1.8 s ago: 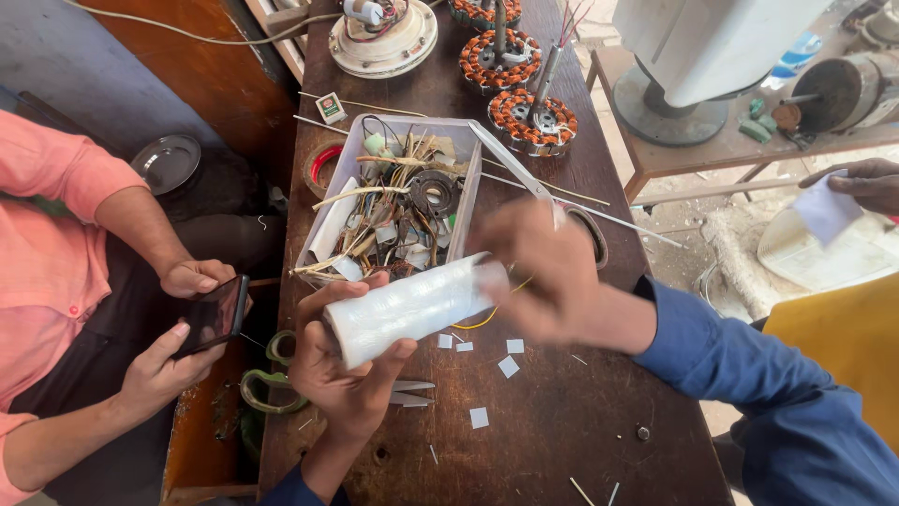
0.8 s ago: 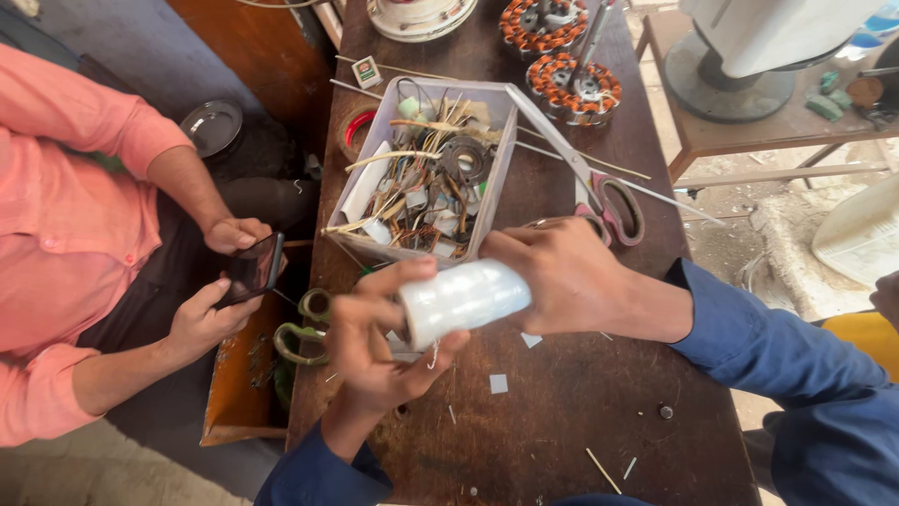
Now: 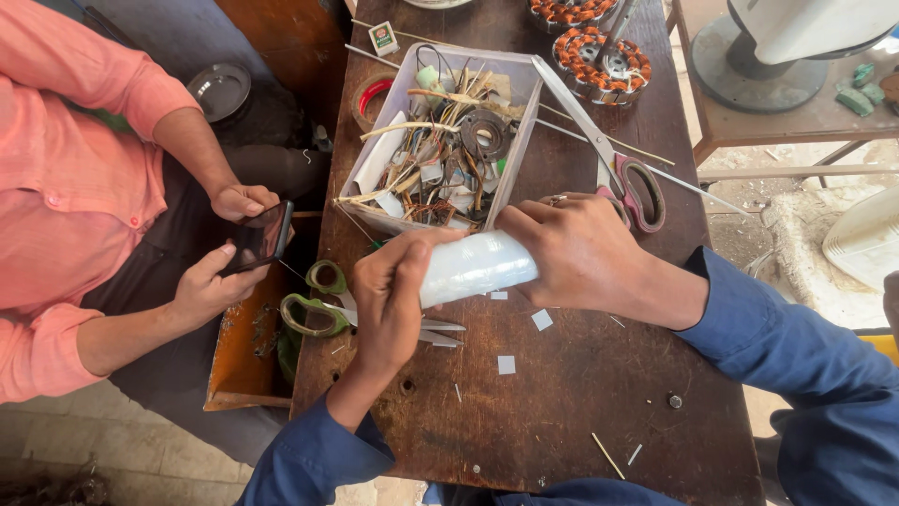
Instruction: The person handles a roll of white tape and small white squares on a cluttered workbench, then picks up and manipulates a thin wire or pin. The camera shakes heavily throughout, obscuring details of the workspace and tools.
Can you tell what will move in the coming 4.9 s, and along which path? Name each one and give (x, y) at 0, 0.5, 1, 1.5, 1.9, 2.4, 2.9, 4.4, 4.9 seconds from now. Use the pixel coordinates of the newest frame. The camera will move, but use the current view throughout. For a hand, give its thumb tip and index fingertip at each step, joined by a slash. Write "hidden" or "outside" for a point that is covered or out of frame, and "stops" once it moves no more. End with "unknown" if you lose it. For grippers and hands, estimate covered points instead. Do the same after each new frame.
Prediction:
roll of white plastic film tape: (475, 267) (485, 263) (504, 259) (526, 315) (525, 320) (525, 317) (526, 320) (504, 307) (504, 306)
left hand: (419, 245)/(460, 240) (399, 287)/(443, 232) (484, 326)/(456, 287) (495, 361)/(478, 301) (494, 366)/(494, 320) (532, 352)/(512, 375) (506, 373)/(515, 406) (478, 357)/(464, 340) (482, 350)/(454, 328)
right hand: (526, 281)/(508, 236) (518, 283)/(510, 233) (514, 266)/(512, 219) (515, 342)/(505, 288) (520, 345)/(504, 290) (519, 342)/(500, 290) (518, 342)/(500, 290) (530, 384)/(491, 327) (533, 383)/(491, 318)

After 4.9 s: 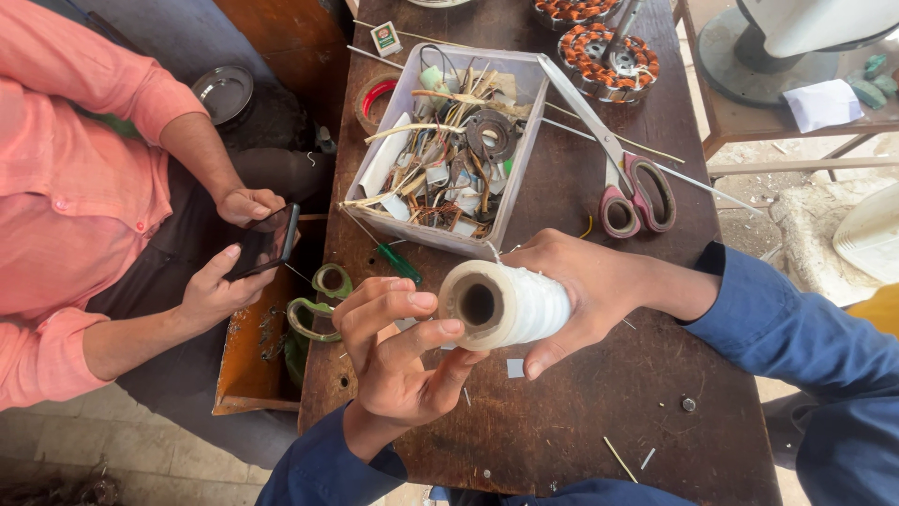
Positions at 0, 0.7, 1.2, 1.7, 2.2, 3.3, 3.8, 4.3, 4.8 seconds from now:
roll of white plastic film tape: (506, 305) (516, 314) (501, 329) (501, 329) (508, 334) (509, 343) (465, 300) (430, 269) (428, 268)
left hand: (485, 350)/(455, 328) (419, 331)/(419, 276) (525, 398)/(507, 290) (525, 401)/(507, 288) (530, 405)/(513, 292) (531, 412)/(514, 302) (405, 332)/(436, 254) (331, 244)/(384, 208) (337, 235)/(393, 208)
right hand: (537, 383)/(493, 317) (534, 374)/(499, 305) (506, 342)/(484, 293) (506, 345)/(480, 292) (506, 349)/(480, 302) (509, 353)/(484, 304) (543, 396)/(461, 282) (517, 348)/(465, 205) (514, 342)/(458, 231)

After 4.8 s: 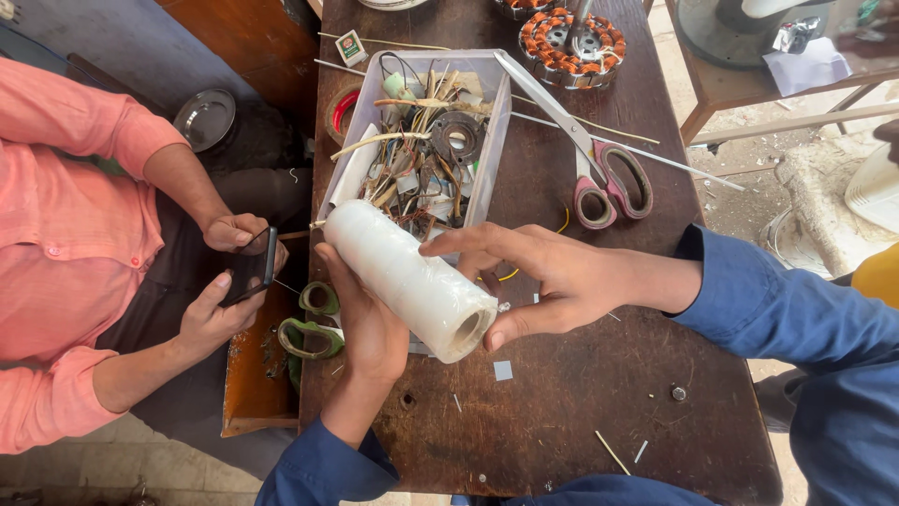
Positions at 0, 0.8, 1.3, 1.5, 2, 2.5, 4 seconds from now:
roll of white plastic film tape: (409, 280) (387, 288) (391, 287) (386, 282) (459, 332) (436, 322) (393, 276)
left hand: (319, 256)/(374, 221) (283, 294)/(335, 236) (288, 290)/(336, 233) (300, 312)/(339, 234) (481, 406)/(433, 296) (432, 386)/(334, 294) (308, 292)/(290, 222)
right hand: (494, 349)/(429, 242) (492, 337)/(432, 240) (490, 341)/(431, 241) (497, 310)/(427, 239) (515, 304)/(446, 282) (513, 320)/(437, 271) (509, 286)/(463, 205)

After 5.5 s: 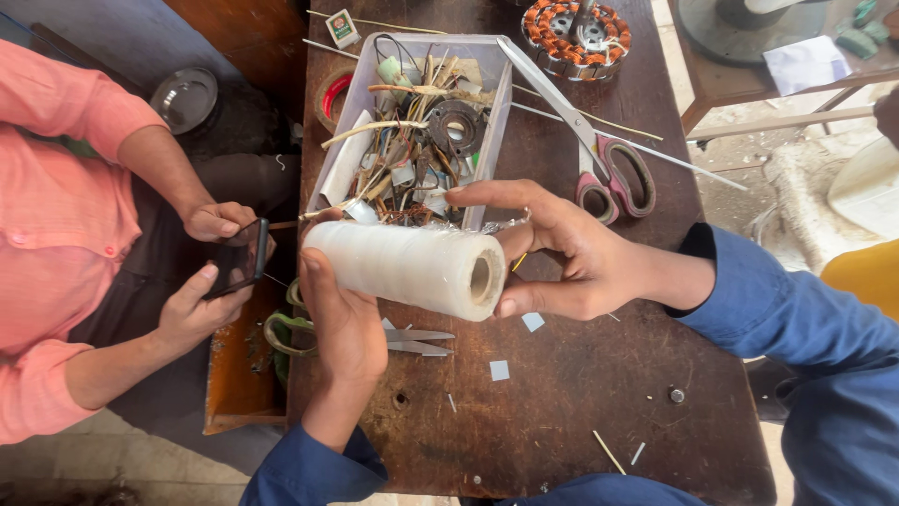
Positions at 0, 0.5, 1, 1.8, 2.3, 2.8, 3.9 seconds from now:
roll of white plastic film tape: (403, 268) (407, 284) (480, 315) (473, 328) (491, 310) (492, 255) (425, 118)
small scrap of clear plastic film: hidden hidden hidden (447, 445) (477, 408) hidden hidden
left hand: (303, 258)/(334, 216) (344, 273)/(320, 208) (444, 346)/(337, 220) (458, 302)/(442, 261) (465, 309)/(438, 249) (470, 326)/(410, 238) (619, 448)/(608, 439)
right hand: (504, 308)/(466, 192) (524, 303)/(487, 198) (588, 272)/(499, 242) (501, 358)/(470, 305) (520, 339)/(490, 264) (523, 323)/(470, 189) (434, 117)/outside

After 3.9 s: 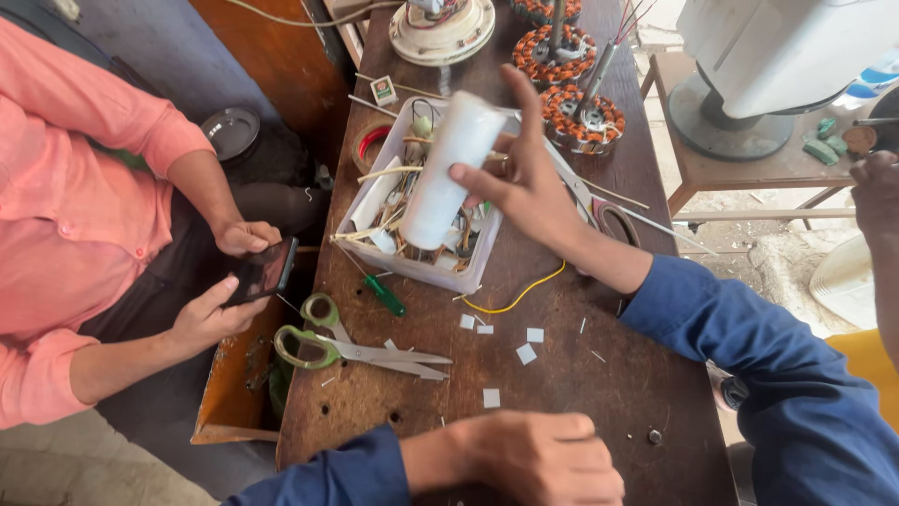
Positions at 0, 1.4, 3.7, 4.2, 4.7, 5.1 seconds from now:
roll of white plastic film tape: (451, 171) (484, 192) hidden hidden hidden (485, 184)
left hand: (603, 496)/(593, 486) (547, 361)/(539, 406) outside (409, 484)/(362, 451) (399, 415)/(392, 418) (428, 365)/(418, 359)
right hand: (460, 171)/(504, 78) (488, 165)/(487, 142) unknown

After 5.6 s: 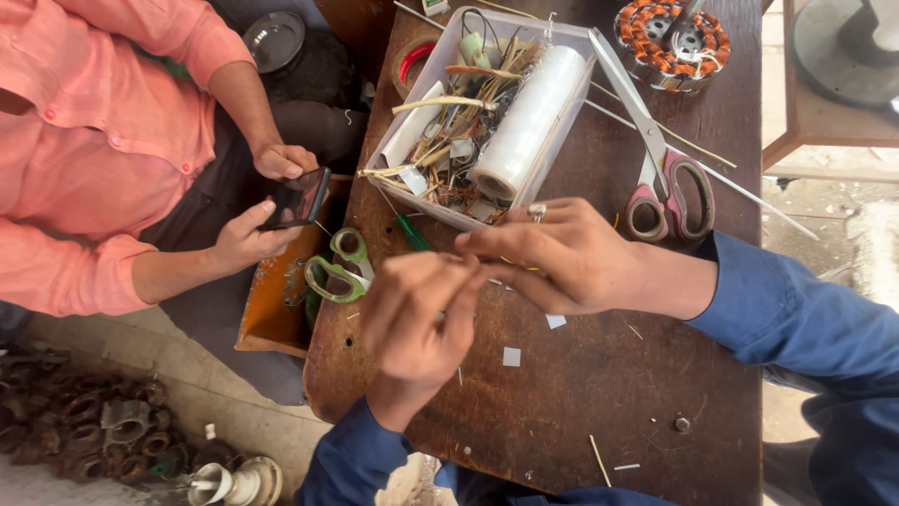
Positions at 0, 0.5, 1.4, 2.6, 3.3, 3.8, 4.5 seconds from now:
left hand: (482, 273)/(465, 261) (443, 220)/(430, 213) (467, 238)/(408, 208) (488, 235)/(406, 184) (475, 224)/(474, 213) (475, 228)/(472, 217) (479, 239)/(466, 246)
right hand: (486, 275)/(471, 241) (495, 229)/(490, 207) (491, 246)/(489, 232) (512, 225)/(514, 215) (520, 212)/(523, 202) (502, 232)/(501, 220) (496, 238)/(496, 227)

